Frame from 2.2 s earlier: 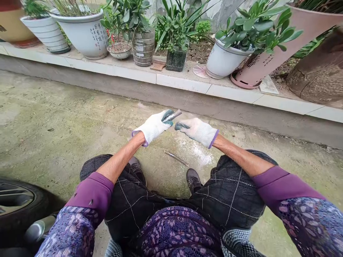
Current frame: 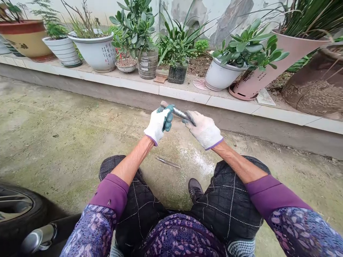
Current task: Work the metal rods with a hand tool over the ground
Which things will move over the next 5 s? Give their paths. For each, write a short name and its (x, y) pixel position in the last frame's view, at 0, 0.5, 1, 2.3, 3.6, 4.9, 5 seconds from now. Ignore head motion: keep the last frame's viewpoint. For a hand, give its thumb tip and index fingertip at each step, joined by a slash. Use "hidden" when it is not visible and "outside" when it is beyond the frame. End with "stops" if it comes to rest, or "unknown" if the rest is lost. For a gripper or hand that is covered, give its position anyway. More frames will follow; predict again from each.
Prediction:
metal rod wound with shiny wire: (180, 114) (192, 129) (188, 141) (188, 154) (185, 121) (185, 144) (186, 136)
thin metal rod with wire: (168, 163) (164, 162) (169, 161) (160, 168) (159, 163) (164, 166) (163, 165)
left hand: (174, 108)/(173, 110) (177, 129)/(176, 128) (178, 140)/(176, 139) (174, 149)/(175, 151) (172, 128)/(174, 128) (172, 147)/(170, 148) (171, 141)/(171, 143)
right hand: (185, 122)/(184, 118) (197, 136)/(190, 139) unknown

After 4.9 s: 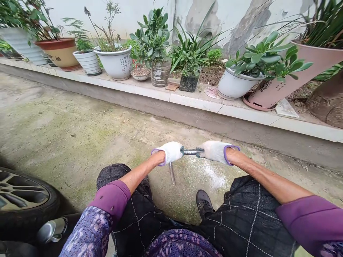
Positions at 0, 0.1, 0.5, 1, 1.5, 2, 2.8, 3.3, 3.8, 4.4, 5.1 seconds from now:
metal rod wound with shiny wire: (195, 152) (196, 143) (194, 117) (196, 152) (197, 137) (194, 123) (194, 136) (187, 129) (182, 142) (171, 148) (188, 163)
thin metal rod with wire: (172, 173) (171, 171) (161, 170) (160, 172) (160, 171) (155, 172) (162, 167) (152, 170) (152, 168) (152, 168) (177, 176)
left hand: (181, 154)/(179, 154) (181, 147)/(180, 149) (181, 134)/(182, 134) (179, 143)/(182, 144) (182, 140)/(182, 141) (181, 135)/(183, 135) (179, 138)/(180, 139) (176, 130)/(176, 130) (179, 127)/(176, 128) (180, 132)/(184, 137) (197, 169)/(192, 169)

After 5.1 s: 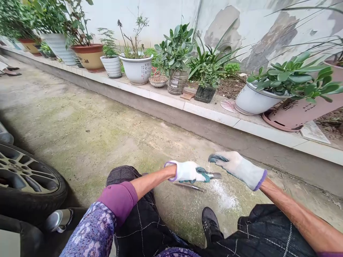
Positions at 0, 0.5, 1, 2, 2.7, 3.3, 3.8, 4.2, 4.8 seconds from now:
metal rod wound with shiny wire: (199, 175) (191, 149) (186, 154) (190, 141) (190, 144) (179, 146) (176, 146) (180, 145) (187, 143)
thin metal rod with wire: (190, 186) (189, 177) (195, 176) (202, 169) (189, 169) (199, 168) (194, 169) (181, 168) (191, 174)
left hand: (210, 182)/(204, 182) (198, 159)/(195, 159) (193, 159)/(193, 158) (196, 151)/(194, 149) (196, 150)/(195, 150) (185, 148)/(185, 149) (183, 148)/(183, 149) unknown
right hand: (214, 161)/(210, 164) (204, 160)/(199, 161) (217, 147)/(212, 147) (208, 141)/(201, 141) (206, 143)/(202, 145) (205, 146)/(201, 148) (198, 154)/(197, 157) (197, 150)/(196, 154) (198, 150)/(196, 154)

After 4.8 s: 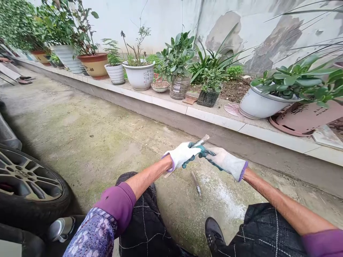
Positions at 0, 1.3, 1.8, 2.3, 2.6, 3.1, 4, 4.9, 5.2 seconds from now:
metal rod wound with shiny wire: (191, 149) (191, 160) (193, 160) (195, 160) (193, 153) (192, 161) hidden (195, 162) (195, 149)
thin metal rod with wire: (196, 183) (190, 182) (199, 188) (198, 187) (198, 187) (194, 183) (203, 188) (209, 180) (206, 181)
left hand: (204, 150)/(200, 155) (199, 171)/(198, 167) unknown
right hand: (203, 156)/(201, 160) (208, 167)/(205, 170) (203, 161)/(202, 166) (205, 166)/(207, 170) (204, 164)/(203, 168) (207, 161)/(204, 166) (215, 165)/(208, 166) (217, 151)/(213, 154) (210, 157)/(205, 158)

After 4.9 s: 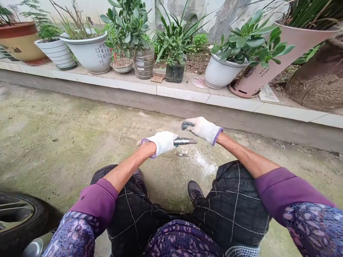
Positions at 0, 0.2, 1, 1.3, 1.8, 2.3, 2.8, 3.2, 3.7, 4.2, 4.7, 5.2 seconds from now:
metal rod wound with shiny wire: (168, 142) (165, 130) (165, 144) (166, 133) (172, 135) (160, 127) (162, 132) (159, 136) (166, 125) (160, 135) (171, 135) (172, 132)
thin metal rod with wire: (182, 155) (180, 156) (177, 161) (176, 157) (178, 157) (179, 155) (179, 154) (182, 159) (176, 162) (183, 161) (180, 157) (178, 159)
left hand: (174, 145)/(174, 144) (171, 136)/(171, 135) (172, 147)/(170, 148) (175, 140)/(171, 140) (181, 140)/(180, 145) (162, 132)/(161, 133) (166, 137)/(165, 136) (156, 138)/(157, 138) (170, 131)/(169, 135) (160, 138)/(160, 137) (176, 142)/(175, 145) (179, 137)/(175, 133)
right hand: (186, 128)/(183, 131) (180, 134)/(177, 137) (177, 135)/(176, 139) (175, 131)/(179, 132) (180, 124)/(189, 126) (181, 133)/(178, 136) (179, 131)/(177, 133) (179, 137)/(177, 140) (175, 135)/(173, 139) (180, 135)/(178, 138) (184, 131)/(182, 133) (179, 135)/(182, 137)

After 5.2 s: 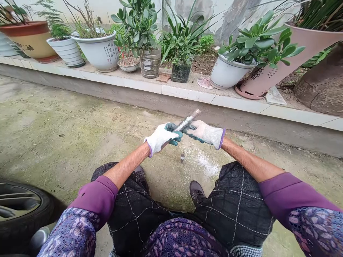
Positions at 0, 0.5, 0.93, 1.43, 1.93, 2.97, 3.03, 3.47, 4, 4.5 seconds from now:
metal rod wound with shiny wire: (177, 130) (169, 123) (180, 122) (175, 124) (171, 118) (184, 128) (184, 130) (174, 123) (165, 127) (173, 139)
thin metal rod with wire: (182, 157) (180, 163) (175, 155) (174, 164) (176, 163) (181, 161) (179, 162) (177, 159) (188, 157) (184, 155)
left hand: (184, 135)/(180, 131) (173, 127)/(174, 125) (184, 128)/(186, 124) (180, 129)/(179, 123) (177, 125)/(175, 119) (188, 134)/(188, 130) (188, 136)/(190, 135) (184, 133)/(184, 136) (164, 132)/(165, 132) (168, 143)/(169, 145)
right hand: (184, 133)/(187, 135) (185, 136)/(182, 138) (185, 133)/(180, 130) (181, 127)/(180, 124) unknown

